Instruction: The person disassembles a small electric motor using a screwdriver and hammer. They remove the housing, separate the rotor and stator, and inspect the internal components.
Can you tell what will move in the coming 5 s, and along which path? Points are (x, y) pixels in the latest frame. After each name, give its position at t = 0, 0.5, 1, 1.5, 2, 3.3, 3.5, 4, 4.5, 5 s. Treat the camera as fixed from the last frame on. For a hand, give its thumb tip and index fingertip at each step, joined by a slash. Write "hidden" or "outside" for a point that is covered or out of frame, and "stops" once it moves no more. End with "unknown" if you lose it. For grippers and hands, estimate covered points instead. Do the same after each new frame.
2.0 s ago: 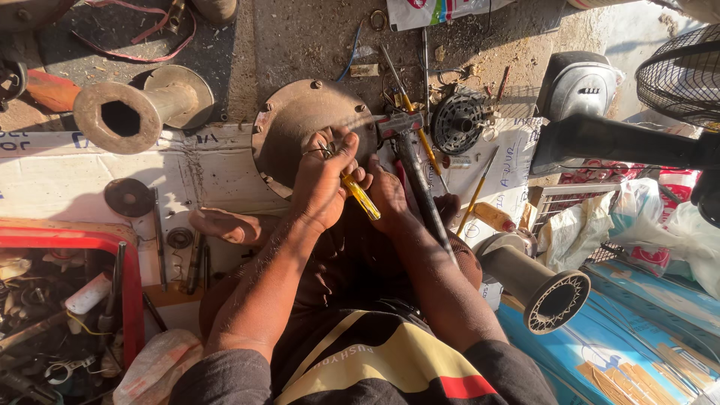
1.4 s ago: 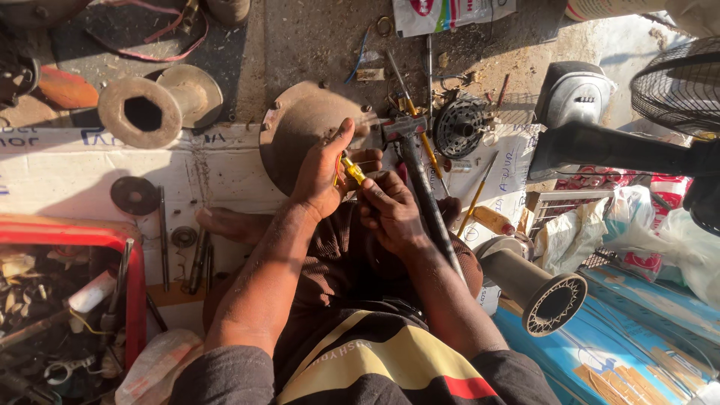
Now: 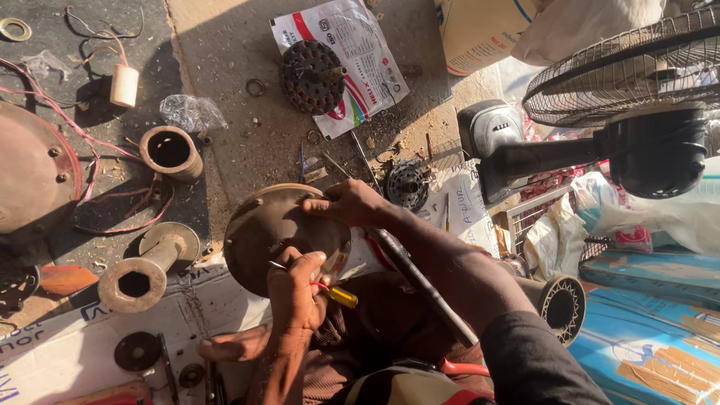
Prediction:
round brown metal fan motor: (287, 241) (282, 251) (270, 249) (277, 261) (269, 260) (300, 262) (313, 264) (298, 267) (269, 265) (278, 279)
short yellow-handled screwdriver: (324, 288) (309, 296) (305, 284) (316, 300) (315, 297) (331, 326) (349, 319) (328, 324) (312, 317) (313, 340)
hammer with black handle: (412, 273) (412, 273) (412, 273) (412, 273) (412, 273) hidden hidden hidden (372, 264) hidden
left hand: (317, 252)/(299, 272) (308, 251)/(286, 266) (294, 248)/(273, 266) (311, 257)/(291, 269) (297, 245)/(305, 256) (358, 258)/(336, 275) (352, 252)/(339, 283) (334, 256)/(320, 271) (311, 257)/(301, 276) (328, 273)/(317, 288)
right hand: (302, 210)/(315, 209) (289, 201)/(299, 207) (328, 231)/(333, 259) (292, 207)/(297, 217) (325, 290)/(324, 281) (313, 212)/(310, 198) (278, 236)/(280, 217) (291, 210)/(302, 210) (365, 308)/(359, 299) (285, 220)/(294, 217)

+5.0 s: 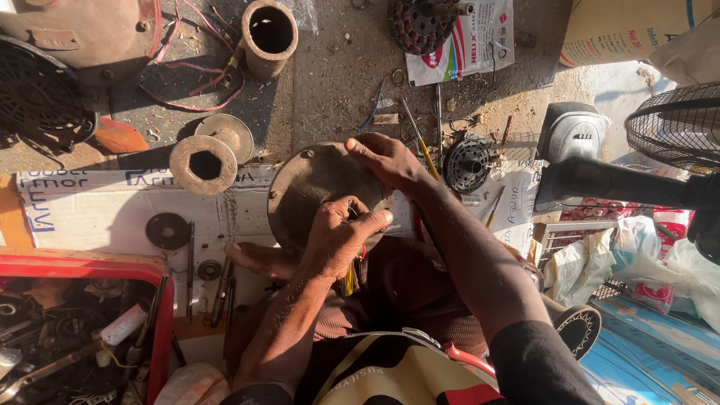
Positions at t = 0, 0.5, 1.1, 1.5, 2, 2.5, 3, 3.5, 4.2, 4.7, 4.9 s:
round brown metal fan motor: (328, 201) (333, 204) (339, 197) (328, 171) (336, 175) (336, 175) (344, 164) (345, 160) (334, 160) (318, 145) (332, 163)
short yellow-handled screwdriver: (349, 272) (349, 262) (364, 263) (359, 224) hidden hidden hidden hidden hidden hidden hidden
hammer with black handle: hidden hidden (434, 216) (425, 206) (454, 220) (482, 229) (486, 206) (474, 210) (462, 195) (437, 192) (459, 205)
left hand: (386, 215)/(369, 225) (367, 203)/(352, 210) (384, 205)/(378, 212) (372, 172)/(361, 171) (344, 232)/(341, 222) (277, 260)/(247, 231) (358, 187)/(319, 138) (354, 185)/(325, 138) (357, 196)/(325, 141) (346, 174)/(322, 132) (343, 179)/(307, 139)
right hand: (355, 145)/(359, 147) (371, 152)/(365, 168) (387, 210)/(389, 203) (415, 217)/(432, 191) (439, 214)/(436, 205) (446, 212)/(446, 168) (459, 193)/(459, 174) (440, 186)/(430, 172) (440, 179)/(437, 138) (417, 185)/(410, 150) (440, 181)/(441, 144)

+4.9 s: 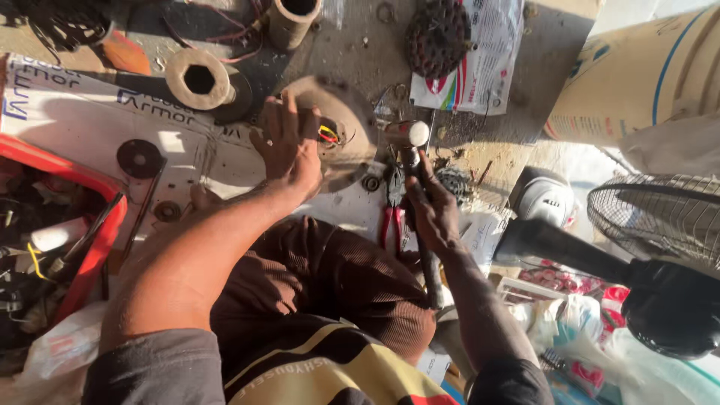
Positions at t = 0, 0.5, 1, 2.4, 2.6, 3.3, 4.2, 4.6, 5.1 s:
round brown metal fan motor: (319, 134) (331, 119) (345, 124) (350, 118) stops
short yellow-handled screwdriver: hidden hidden hidden hidden (231, 211) (355, 203) (333, 170) (328, 171) (327, 176)
hammer with black handle: (420, 200) (430, 195) (423, 182) (403, 241) (418, 250) (461, 266) stops
left hand: (324, 152)/(304, 98) (327, 151)/(327, 81) (332, 137)/(350, 95) (168, 240)/(162, 243) (215, 201)/(203, 202) (360, 180)/(355, 172) (373, 113)/(367, 111) (368, 128)/(357, 128) (366, 130)/(355, 130)
right hand: (411, 179)/(423, 148) (416, 177)/(429, 147) (424, 169)/(420, 144) (406, 244)/(411, 227) (404, 225)/(416, 201) (367, 203)/(356, 183) (328, 183)/(328, 160) (322, 181)/(327, 157) (320, 182)/(328, 156)

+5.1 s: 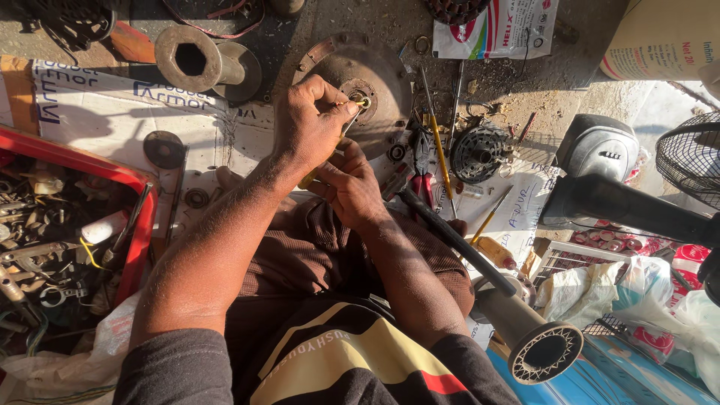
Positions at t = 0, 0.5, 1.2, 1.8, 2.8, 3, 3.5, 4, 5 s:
round brown metal fan motor: (347, 94) (347, 94) (347, 94) (334, 82) (354, 111) (362, 125) (342, 132) (361, 153) (397, 172)
short yellow-handled screwdriver: (328, 155) (348, 135) (370, 116) (359, 134) (379, 169) (384, 161) (354, 187) (351, 195) hidden
left hand: (356, 101)/(344, 104) (354, 105)/(344, 108) (305, 79)/(325, 88) (355, 56)/(369, 80) (406, 102)/(387, 113) (386, 110)/(372, 114) (394, 135)/(373, 138) (398, 137)/(372, 140) (328, 224)/(316, 181)
right hand: (321, 162)/(327, 135) (339, 146)/(346, 123) (377, 129)/(375, 117) (396, 118)/(386, 121) (389, 123)/(419, 103) (425, 115)/(428, 118) (400, 77)/(392, 89) (386, 88)/(390, 112) (387, 139)/(344, 133)

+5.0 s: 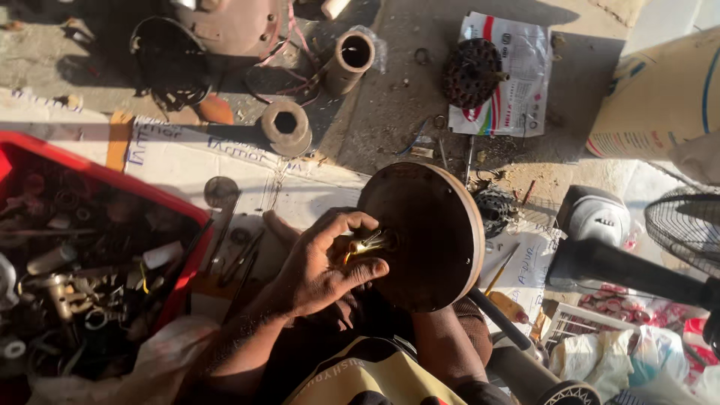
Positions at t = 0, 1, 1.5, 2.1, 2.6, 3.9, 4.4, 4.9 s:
round brown metal fan motor: (420, 236) (439, 205) (401, 191) (318, 164) (306, 152) (292, 144) stops
hammer with black handle: (492, 313) (492, 313) (492, 313) (492, 313) (492, 313) (449, 245) stops
thick metal punch rod: (240, 259) (240, 259) (240, 259) (240, 259) (240, 259) hidden (178, 244) (257, 114)
left hand: (369, 278)/(359, 240) (436, 289)/(387, 226) (403, 260)/(358, 200) (300, 212)/(290, 191) (222, 237)/(188, 220) (283, 267)/(277, 266) (187, 274)/(179, 271) (298, 140)/(283, 116)
right hand: (416, 208)/(376, 199) (523, 151)/(473, 121) (494, 135)/(443, 109) (392, 124)/(392, 86) (374, 114)/(362, 94) (441, 245)/(450, 233) (438, 245)/(449, 237) (428, 248)/(445, 228)

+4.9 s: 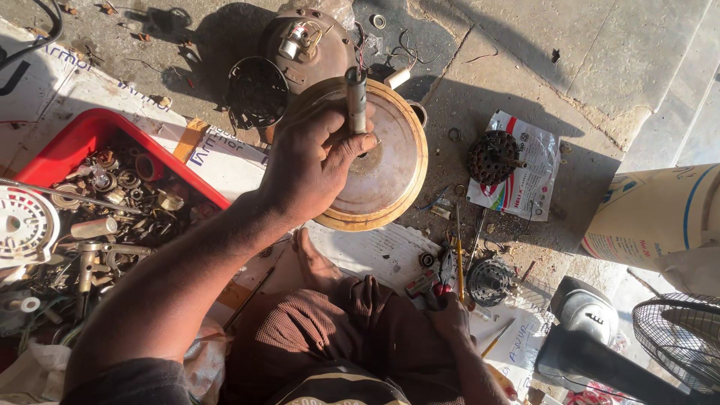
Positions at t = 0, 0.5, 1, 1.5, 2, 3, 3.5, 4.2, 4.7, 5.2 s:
round brown metal fan motor: (353, 154) (353, 154) (353, 154) (353, 154) (353, 154) (365, 156) (442, 274) outside outside (466, 380)
hammer with black handle: (441, 308) (445, 307) (535, 280) (562, 212) (551, 256) (435, 319) stops
thick metal punch rod: (357, 110) (375, 136) (377, 132) (387, 138) (387, 130) (216, 236) (170, 264) stops
left hand: (371, 140)/(367, 121) (375, 152)/(376, 147) (379, 143)/(375, 133) (387, 149)/(379, 141) (393, 135)/(392, 122) (291, 156)/(294, 147) (395, 294)/(385, 242) (486, 359)/(499, 344) (487, 336)/(482, 327) (469, 306)/(462, 300)
right hand: (424, 312)/(443, 297) (428, 307)/(438, 293) (513, 253)/(521, 207) (533, 170)/(564, 84) (539, 243)/(559, 187) (442, 192)/(428, 180) (509, 248)/(451, 213) (487, 366)/(453, 332) (482, 355)/(451, 327) (490, 338)/(463, 313)

